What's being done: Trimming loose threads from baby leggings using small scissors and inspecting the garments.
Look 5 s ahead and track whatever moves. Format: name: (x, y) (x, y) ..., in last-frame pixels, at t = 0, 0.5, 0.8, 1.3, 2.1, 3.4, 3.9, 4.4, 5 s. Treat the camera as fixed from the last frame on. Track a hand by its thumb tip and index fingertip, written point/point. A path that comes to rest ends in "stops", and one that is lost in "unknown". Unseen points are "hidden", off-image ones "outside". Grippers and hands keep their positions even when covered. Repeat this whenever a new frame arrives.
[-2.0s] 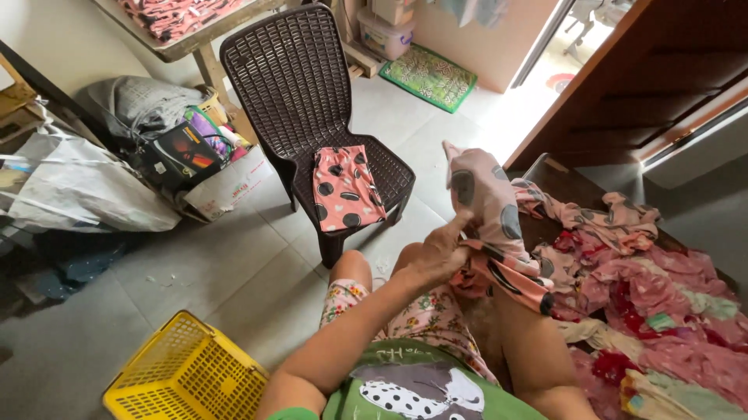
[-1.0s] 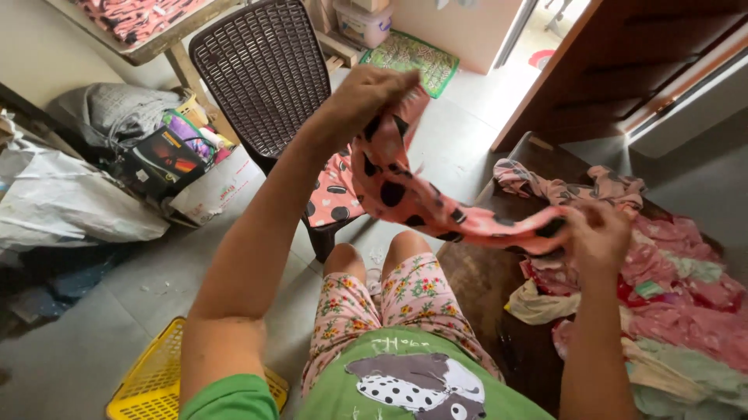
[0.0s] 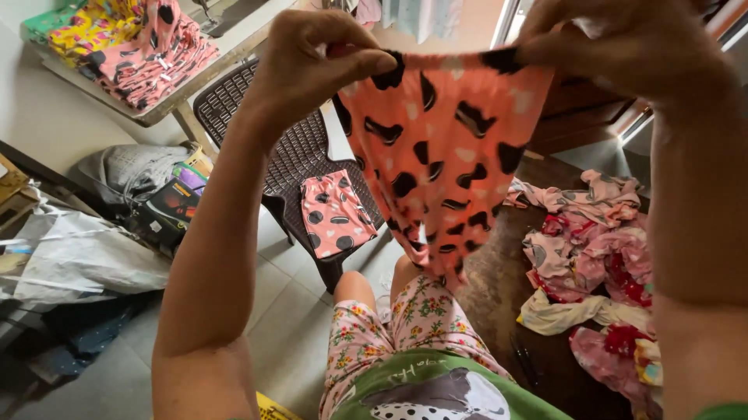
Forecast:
pink cookie-print leggings: (442, 157) (458, 127) (452, 114) (441, 153) (457, 214) (429, 161) (421, 143) (427, 169) (460, 212)
left hand: (395, 62)/(382, 64) (414, 25)/(394, 31) (422, 22)/(400, 43) (412, 80)/(366, 76) (471, 162)/(498, 170) (358, 47)/(372, 59) unknown
right hand: (529, 55)/(530, 56) (555, 24)/(584, 12) (570, 14)/(605, 9) (521, 59)/(552, 41) (477, 93)/(476, 86) (493, 178)/(463, 170) (496, 145)/(502, 128) (496, 171)/(493, 163) (505, 163)/(506, 168)

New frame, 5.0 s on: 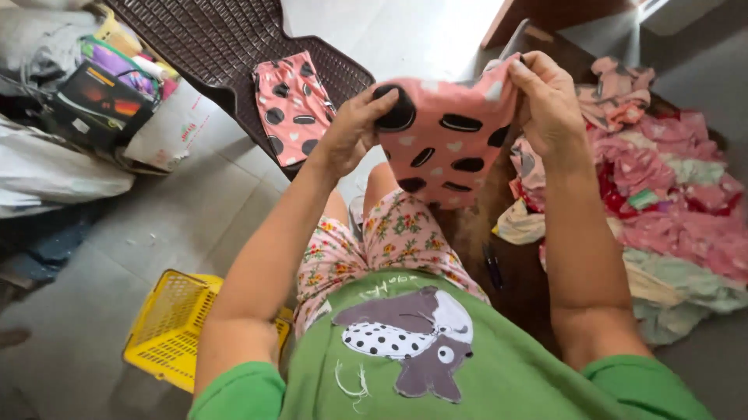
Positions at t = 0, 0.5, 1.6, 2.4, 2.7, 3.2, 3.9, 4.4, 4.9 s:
pink cookie-print leggings: (446, 134) (431, 76) (391, 179) (393, 196) (346, 119) (278, 53) (307, 75) (302, 93) (324, 84)
left hand: (389, 95)/(397, 90) (384, 86)/(394, 77) (392, 201)/(387, 179) (360, 207)/(359, 207) (302, 116)/(305, 124) (253, 86)/(248, 78) (308, 34)/(305, 20) (301, 48)/(299, 36) (315, 49)/(319, 46)
right hand: (515, 64)/(515, 72) (505, 71)/(506, 76) (392, 192)/(393, 174) (439, 203)/(441, 202) (367, 90)/(378, 85) (318, 66)/(324, 51) (348, 85)/(356, 75) (490, 172)/(497, 160) (521, 235)/(524, 235)

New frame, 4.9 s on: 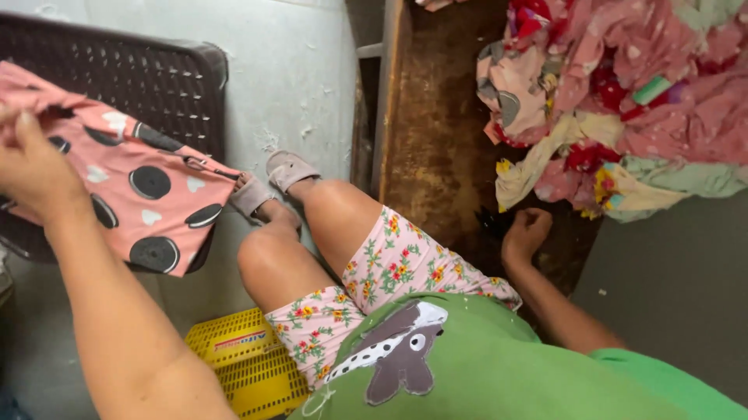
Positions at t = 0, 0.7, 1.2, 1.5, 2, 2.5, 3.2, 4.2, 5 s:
pink cookie-print leggings: (123, 169) (88, 189) (52, 200) (26, 202) (27, 194) (28, 193) (30, 195) (29, 191) (25, 190)
small black thread snips: (496, 222) (456, 219) (94, 138) (34, 124) (24, 120) (29, 146) (33, 152) (14, 153) (12, 149)
left hand: (27, 121)/(27, 108) (14, 171)/(9, 158) outside outside outside outside outside outside outside
right hand: (524, 214)/(527, 213) (446, 229)/(447, 222) (53, 170)/(51, 157) outside outside outside outside/(0, 157) outside outside

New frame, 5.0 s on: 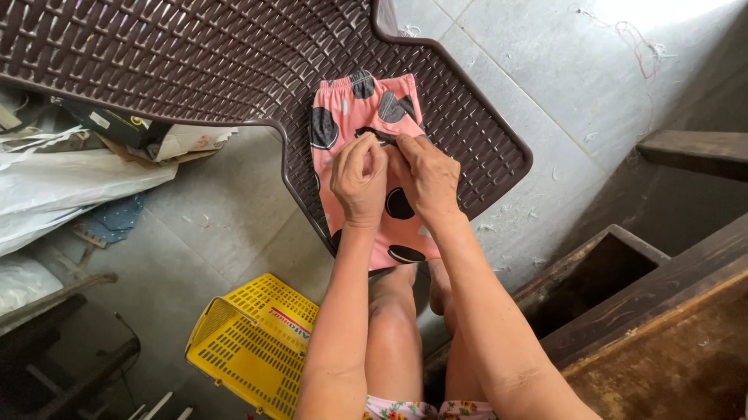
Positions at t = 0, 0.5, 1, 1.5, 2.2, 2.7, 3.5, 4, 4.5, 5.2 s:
pink cookie-print leggings: (390, 187) (395, 176) (401, 173) (389, 177) (387, 181) (385, 181) (399, 186) (399, 181) (401, 184) (392, 180)
small black thread snips: (385, 138) (457, 117) (456, 111) (435, 118) (410, 125) (408, 125) (424, 123) (439, 119) (427, 122) (413, 127)
left hand: (371, 141)/(375, 141) (382, 110)/(377, 100) (402, 81)/(402, 80) (401, 91)/(397, 90) (391, 98)/(391, 92) (389, 98)/(389, 91) (399, 119)/(401, 110) (396, 114)/(391, 101) (404, 122)/(401, 109) (396, 99)/(384, 82)
right hand: (392, 154)/(396, 145) (455, 121)/(454, 121) (454, 116)/(452, 116) (422, 119)/(432, 113) (402, 131)/(406, 125) (404, 130)/(404, 128) (409, 130)/(418, 131) (415, 128)/(415, 129) (416, 129)/(422, 134) (412, 130)/(419, 138)

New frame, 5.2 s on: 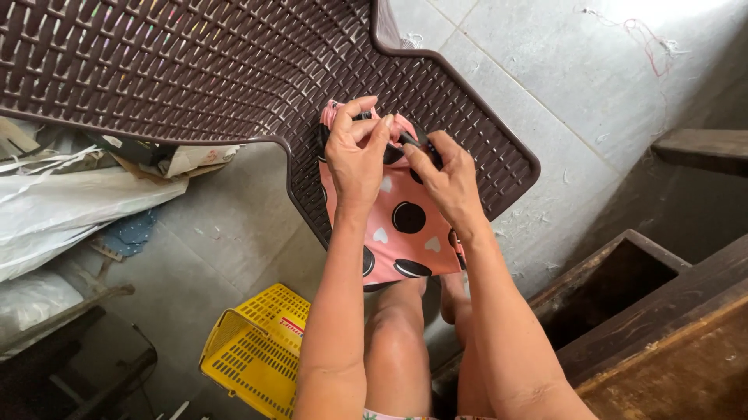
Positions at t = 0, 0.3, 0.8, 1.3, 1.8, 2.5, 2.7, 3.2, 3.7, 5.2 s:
pink cookie-print leggings: (393, 198) (392, 199) (393, 199) (396, 197) (399, 197) (406, 197) (409, 195) (412, 194) (408, 189) (382, 193)
small black thread snips: (414, 144) (407, 143) (411, 143) (427, 133) (426, 140) (430, 139) (430, 140) (426, 144) (437, 131) (425, 134)
left hand: (395, 118)/(382, 101) (392, 122)/(382, 105) (392, 123)/(383, 105) (395, 123)/(386, 104) (405, 133)/(403, 123) (402, 141)/(404, 135) (401, 137)/(404, 132) (411, 142)/(405, 135) (403, 143)/(400, 140) (384, 143)/(390, 146)
right hand: (413, 147)/(420, 154) (402, 153)/(412, 161) (406, 150)/(411, 165) (413, 141)/(420, 155) (411, 153)/(418, 151) (414, 154)/(420, 153) (413, 155)/(420, 154) (411, 157)/(421, 158) (415, 137)/(420, 134) (393, 141)/(398, 131)

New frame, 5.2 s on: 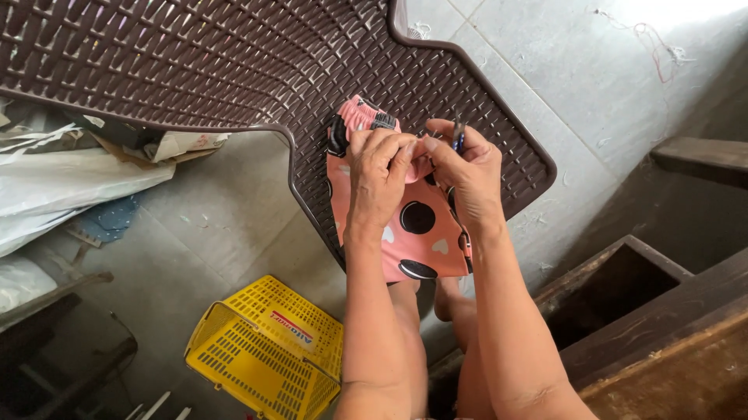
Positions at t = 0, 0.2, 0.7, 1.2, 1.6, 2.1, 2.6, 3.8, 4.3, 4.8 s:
pink cookie-print leggings: (409, 198) (410, 198) (407, 191) (420, 185) (421, 180) (413, 192) (401, 326) stops
small black thread snips: (458, 136) (466, 140) (547, 129) (518, 123) (460, 136) (565, 112) (572, 331) hidden hidden hidden
left hand: (413, 143)/(417, 146) (414, 141)/(417, 145) (401, 132)/(405, 133) (403, 138)/(415, 134) (395, 147)/(400, 139) (434, 125)/(453, 79) (347, 281)/(334, 275) (352, 400)/(351, 385) unknown
right hand: (423, 142)/(428, 131) (420, 141)/(429, 138) (592, 132)/(525, 96) (487, 125)/(498, 119) (457, 144)/(463, 142) (540, 117)/(549, 131) (554, 344)/(565, 311) unknown

